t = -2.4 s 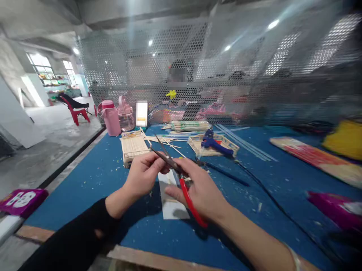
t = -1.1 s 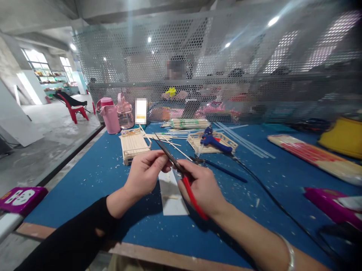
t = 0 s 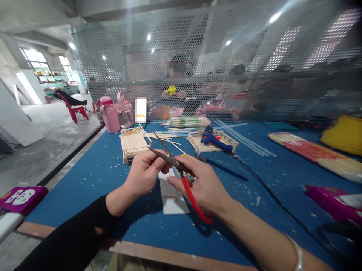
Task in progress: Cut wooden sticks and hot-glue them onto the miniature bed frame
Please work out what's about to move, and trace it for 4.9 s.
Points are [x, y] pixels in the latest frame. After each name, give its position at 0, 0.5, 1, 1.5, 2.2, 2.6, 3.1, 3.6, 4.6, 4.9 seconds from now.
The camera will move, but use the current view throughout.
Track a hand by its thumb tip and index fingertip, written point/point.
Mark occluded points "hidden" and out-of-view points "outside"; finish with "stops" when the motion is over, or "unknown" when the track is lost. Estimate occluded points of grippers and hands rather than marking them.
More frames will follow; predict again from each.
red and yellow handled scissors: [182, 169] [182, 170] [182, 168] [185, 170] [190, 163] [259, 200] [214, 190] stops
miniature wooden bed frame: [134, 144] [134, 144] [134, 144] [134, 144] [134, 144] [134, 144] [134, 144] [134, 144] [166, 153] [160, 156]
short wooden stick piece: hidden hidden hidden hidden [170, 158] [171, 159] [176, 162] [167, 158] [173, 137] [160, 147]
left hand: [172, 156]/[172, 163] [171, 154]/[170, 163] [172, 155]/[168, 164] [171, 159]/[171, 168] [170, 153]/[169, 160] [173, 158]/[173, 165] [175, 165]/[176, 174] [133, 158]/[118, 137] [158, 155]/[156, 149] [159, 164]/[160, 150]
right hand: [169, 177]/[167, 168] [183, 178]/[170, 168] [173, 178]/[169, 166] [176, 177]/[170, 169] [179, 165]/[178, 159] [258, 205]/[250, 195] [189, 166]/[180, 162] [168, 154]/[167, 159] [176, 135]/[174, 138] [164, 146]/[161, 150]

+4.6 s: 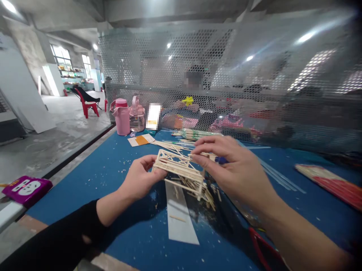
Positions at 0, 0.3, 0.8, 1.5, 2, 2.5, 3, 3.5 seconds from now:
miniature wooden bed frame: [179, 170] [173, 173] [171, 176] [172, 175] [171, 175] [177, 166] [178, 170] [177, 170]
short wooden stick piece: [190, 155] [171, 164] [166, 167] [168, 167] [168, 168] [210, 183] [180, 223] hidden
left hand: [170, 171]/[168, 163] [170, 181]/[172, 166] [165, 173]/[171, 169] [173, 167]/[173, 169] [172, 181]/[175, 168] [168, 170]/[171, 165] [171, 176]/[172, 171] [171, 175]/[172, 170]
right hand: [194, 153]/[191, 156] [179, 164]/[175, 167] [179, 164]/[171, 168] [177, 164]/[174, 167] [179, 165]/[173, 168] [213, 179]/[213, 183] [185, 221]/[181, 228] [233, 159]/[238, 160]

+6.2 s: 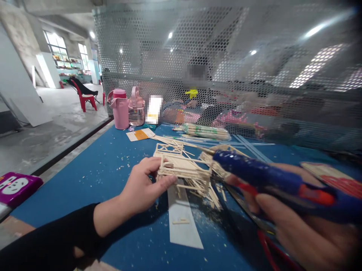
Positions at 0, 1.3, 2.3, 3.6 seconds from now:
blue hot glue gun: [277, 184] [246, 191] [246, 195] [245, 203]
right hand: [251, 187]/[250, 171] [231, 195]/[226, 180] [228, 196]/[225, 178] [226, 200]/[225, 178]

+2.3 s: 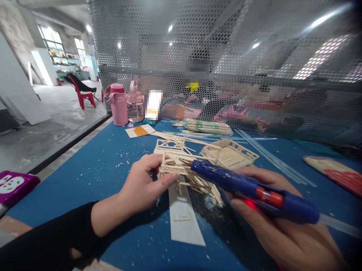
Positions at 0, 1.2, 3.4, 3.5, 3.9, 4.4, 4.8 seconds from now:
blue hot glue gun: [253, 191] [254, 201] [237, 159] [235, 161] stops
short wooden stick piece: [184, 215] [184, 215] [184, 215] [184, 215] [181, 216] [210, 201] [184, 165]
right hand: [232, 193]/[229, 173] [230, 197]/[228, 174] [244, 170]/[245, 174] [225, 204]/[235, 219] [184, 211]/[179, 220] [213, 203]/[205, 199] [193, 160]/[188, 165]

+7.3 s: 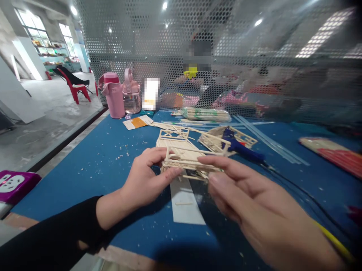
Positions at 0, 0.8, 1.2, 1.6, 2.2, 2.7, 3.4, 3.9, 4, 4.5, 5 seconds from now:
short wooden stick piece: hidden hidden hidden hidden hidden hidden hidden [198, 181] [195, 182] [189, 183] [187, 181]
left hand: [181, 168]/[181, 160] [178, 181]/[174, 168] [178, 181]/[176, 170] [178, 180]/[175, 169] [179, 183]/[176, 168] [180, 160]/[180, 159] [179, 160]/[183, 154] [192, 178]/[202, 171] [190, 180]/[201, 176] [185, 180]/[192, 177] [184, 178]/[183, 162]
right hand: [211, 172]/[200, 164] [189, 178]/[189, 168] [182, 175]/[184, 177] [185, 174]/[189, 177] unknown

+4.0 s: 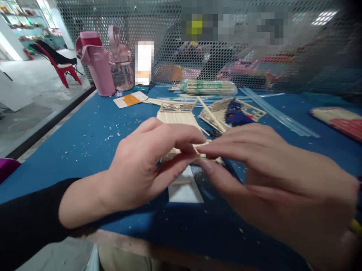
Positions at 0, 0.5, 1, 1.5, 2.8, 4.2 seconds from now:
short wooden stick piece: [199, 153] [190, 156] [187, 153] [186, 151] [179, 150] [178, 149]
left hand: [191, 154]/[205, 147] [184, 155]/[193, 151] [182, 152]/[182, 133] [164, 147]/[167, 126] [181, 157]/[174, 150] [182, 156]/[180, 152]
right hand: [201, 152]/[191, 152] [202, 153]/[191, 157] [194, 153]/[186, 154] [194, 148]/[191, 150] [188, 145]/[193, 155] [186, 150]/[179, 150]

